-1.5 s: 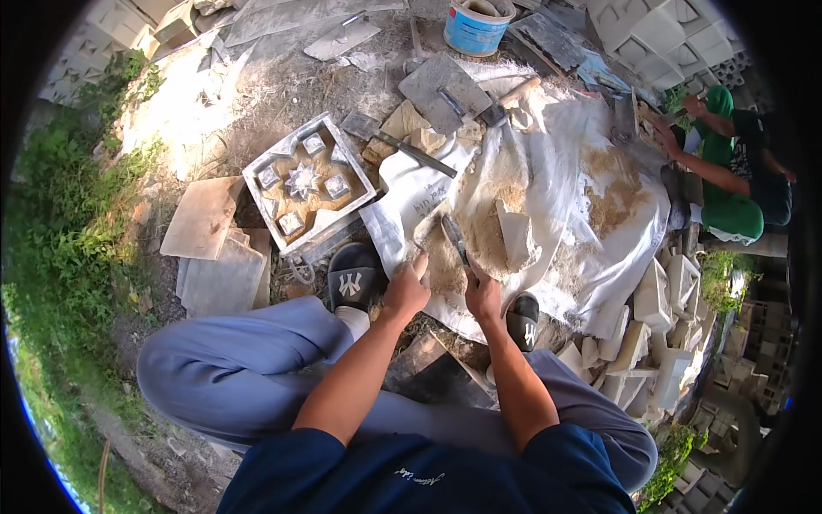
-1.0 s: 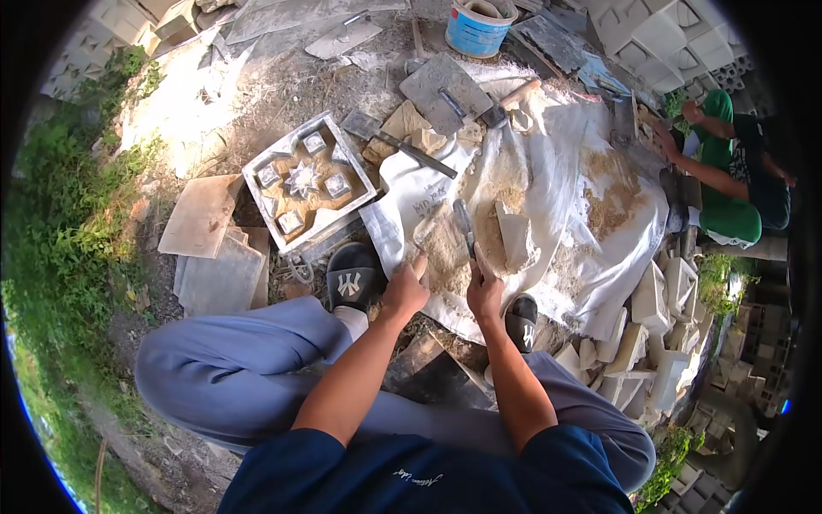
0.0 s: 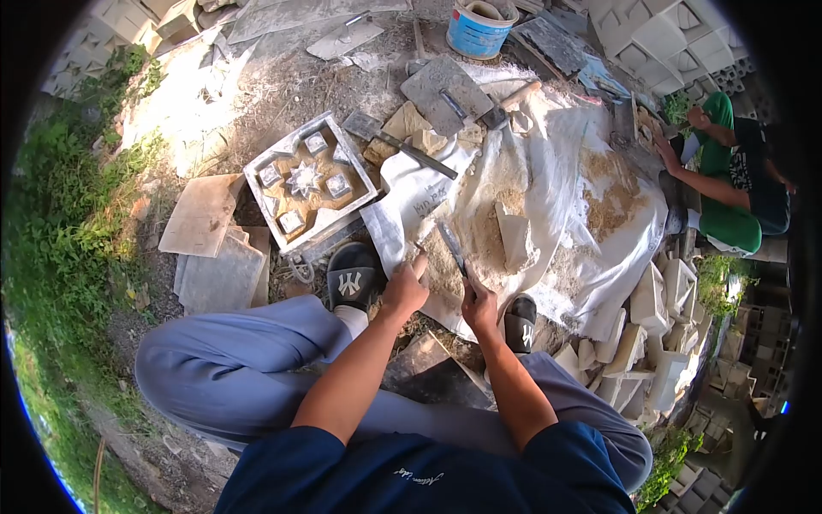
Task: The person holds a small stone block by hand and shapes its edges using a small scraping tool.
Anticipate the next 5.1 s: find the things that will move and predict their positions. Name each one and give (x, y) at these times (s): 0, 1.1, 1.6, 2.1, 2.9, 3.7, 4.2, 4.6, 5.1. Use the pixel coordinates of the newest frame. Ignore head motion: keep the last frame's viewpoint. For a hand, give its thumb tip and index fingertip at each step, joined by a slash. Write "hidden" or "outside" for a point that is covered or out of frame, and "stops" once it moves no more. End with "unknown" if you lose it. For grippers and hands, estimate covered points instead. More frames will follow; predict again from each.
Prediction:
green-handled scraper: (455, 252) (487, 272) (500, 263) (505, 263) (503, 263) (492, 262) stops
wooden-handled trowel: (423, 235) (423, 238) (442, 253) (460, 300) (415, 249) (439, 241) (471, 250) (420, 293) (446, 275)
left hand: (424, 277)/(411, 266) (421, 278)/(408, 271) (424, 290)/(406, 282) (435, 316)/(423, 299) (395, 285)/(378, 280) (419, 279)/(412, 265) (399, 260)/(378, 260) (388, 259)/(387, 259) (395, 248)/(401, 248)
right hand: (467, 280)/(469, 261) (482, 292)/(490, 278) (507, 280)/(503, 279) (509, 279)/(501, 284) (505, 279)/(507, 270) (442, 263)/(442, 270) (464, 265)/(460, 263) (431, 307)/(436, 301) (447, 295)/(453, 289)

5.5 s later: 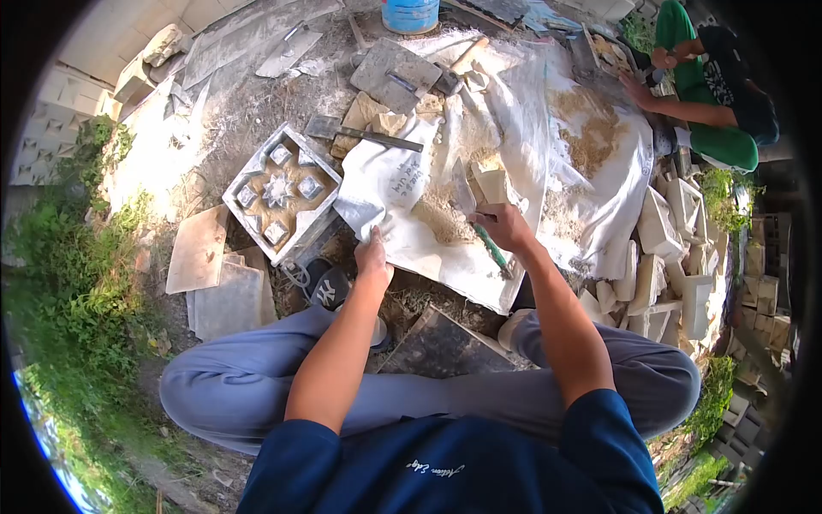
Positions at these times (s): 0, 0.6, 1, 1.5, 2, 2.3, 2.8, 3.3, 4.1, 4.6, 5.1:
green-handled scraper: (482, 234) (482, 234) (482, 234) (482, 234) (482, 234) (482, 234) hidden hidden (459, 211) (468, 217) (463, 199)
wooden-handled trowel: (467, 206) (492, 229) (493, 225) (483, 229) (476, 219) (476, 223) (463, 211) (441, 195) (413, 202) stops
left hand: (378, 223)/(386, 223) (419, 259)/(418, 256) (418, 261)/(420, 260) (371, 249)/(359, 256) (395, 233)/(394, 232) (410, 236)/(409, 237) (426, 228)/(429, 232) (433, 233)/(430, 230) (417, 245)/(403, 230) (413, 246)/(402, 238) (421, 243)/(409, 236)
right hand: (472, 218)/(476, 217) (492, 252)/(507, 251) (494, 253)/(505, 253) (481, 254)/(488, 251) (478, 237)/(488, 234) (477, 245)/(482, 242) (462, 224)/(462, 217) (436, 196)/(439, 190) (466, 229)/(483, 230) (474, 232)/(479, 252) (469, 218)/(470, 243)

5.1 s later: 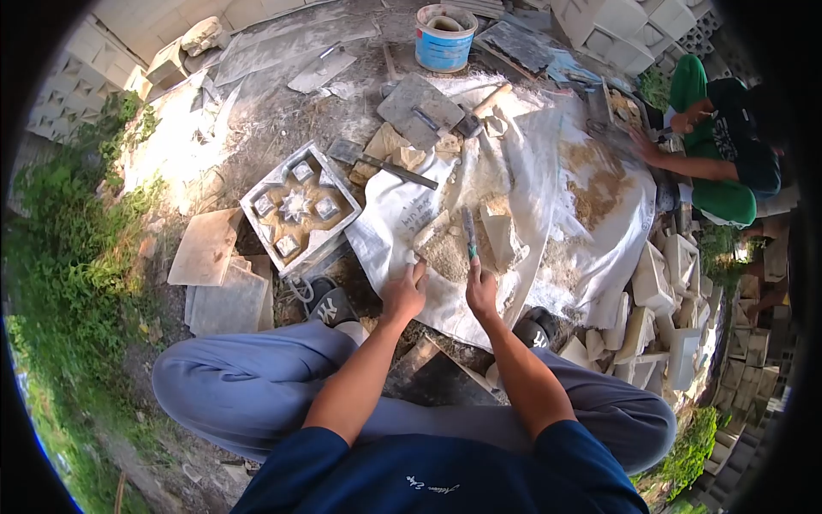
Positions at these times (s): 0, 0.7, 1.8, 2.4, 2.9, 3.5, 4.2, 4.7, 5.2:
green-handled scraper: (470, 240) (451, 242) (472, 235) (460, 248) (452, 243) (443, 259) (430, 254) (453, 256) (486, 253)
wooden-handled trowel: (423, 239) (422, 236) (421, 239) (424, 238) (419, 242) (415, 248) (406, 250) (407, 250) (415, 242)
right hand: (473, 259)/(470, 282) (463, 261)/(469, 283) (476, 252)/(478, 278) (467, 265)/(472, 290) (463, 264)/(468, 288) (455, 277)/(461, 297) (448, 273)/(452, 291) (461, 272)/(464, 292) (493, 270)/(492, 289)

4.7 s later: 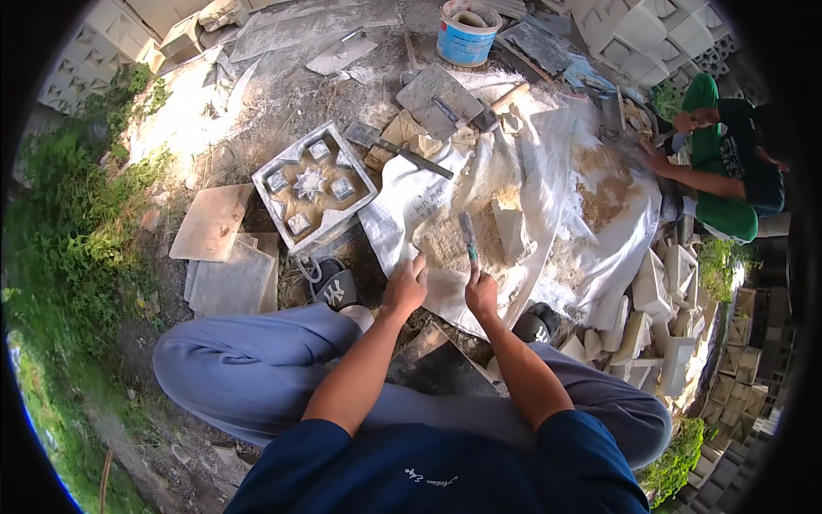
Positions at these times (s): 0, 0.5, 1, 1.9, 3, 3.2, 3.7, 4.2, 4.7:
green-handled scraper: (470, 243) (499, 245) (515, 242) (462, 236) (455, 244) (459, 249) (469, 255) (490, 246) (494, 244)
wooden-handled trowel: (420, 236) (428, 229) (438, 219) (429, 224) (423, 236) stops
broken white stone block: (510, 229) (510, 229) (529, 225) (510, 227) stops
left hand: (426, 270)/(416, 260) (429, 263)/(417, 257) (437, 257)/(423, 249) (428, 264)/(416, 258) (423, 272)/(412, 264) stops
right hand: (471, 262)/(472, 282) (502, 262)/(500, 282) (514, 256)/(512, 272) (473, 252)/(478, 276) (463, 263)/(466, 286) (463, 267)/(465, 288) (474, 273)/(477, 297) (495, 267)/(494, 294) (497, 268)/(494, 288)

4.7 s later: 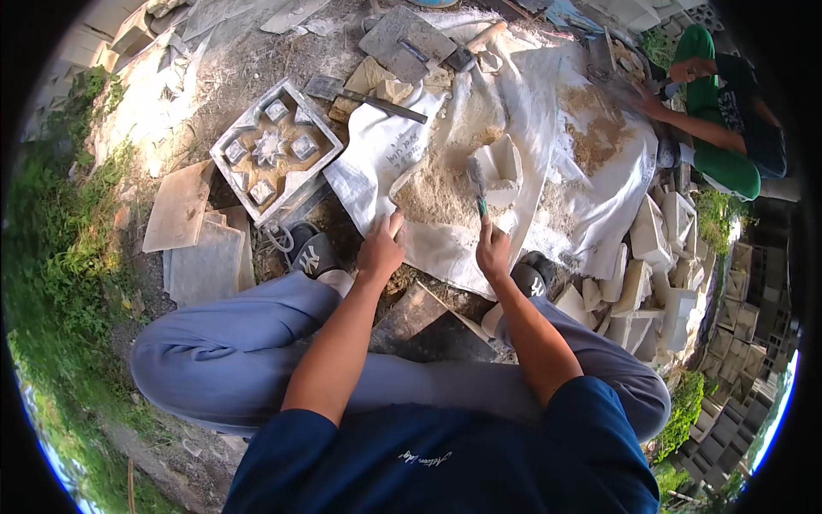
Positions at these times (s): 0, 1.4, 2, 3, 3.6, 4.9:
green-handled scraper: (479, 191) (460, 208) (447, 212) (435, 222) (438, 233) (441, 233)
right hand: (484, 218)/(482, 239) (469, 229)/(473, 251) (457, 234)/(464, 254) (450, 238)/(461, 257) (454, 253)/(463, 266) (458, 247)/(469, 269)

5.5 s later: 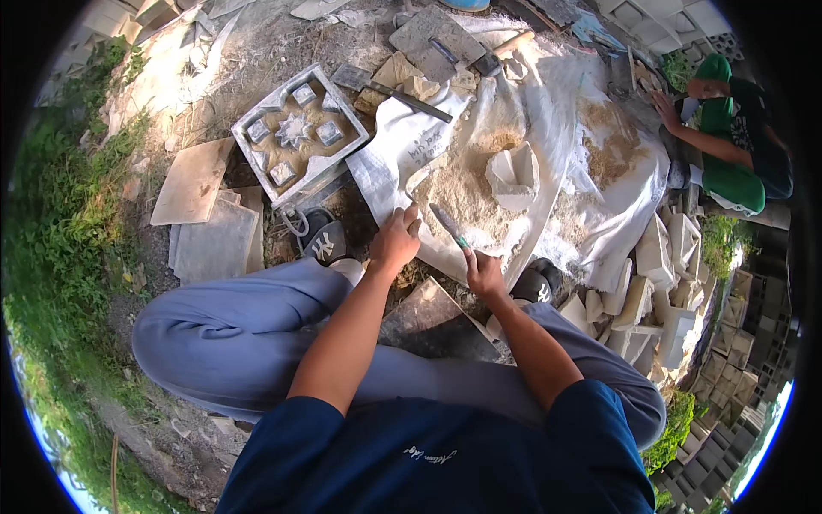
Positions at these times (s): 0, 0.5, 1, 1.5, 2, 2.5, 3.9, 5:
green-handled scraper: (453, 233) (448, 240) (447, 234) (447, 223) (463, 226) (458, 238) (441, 221) (427, 219)
left hand: (416, 222)/(404, 219) (417, 220)/(404, 215) (417, 219)/(405, 215) (414, 222)/(402, 219) (414, 222)/(403, 217) (415, 220)/(402, 217) (409, 227)/(393, 222) (407, 236)/(398, 221)
right hand: (464, 251)/(472, 267) (463, 255)/(474, 271) (462, 250)/(472, 269) (462, 241)/(469, 264) (472, 246)/(478, 266) (472, 254)/(483, 270) (457, 239)/(468, 260) (444, 237)/(454, 256)

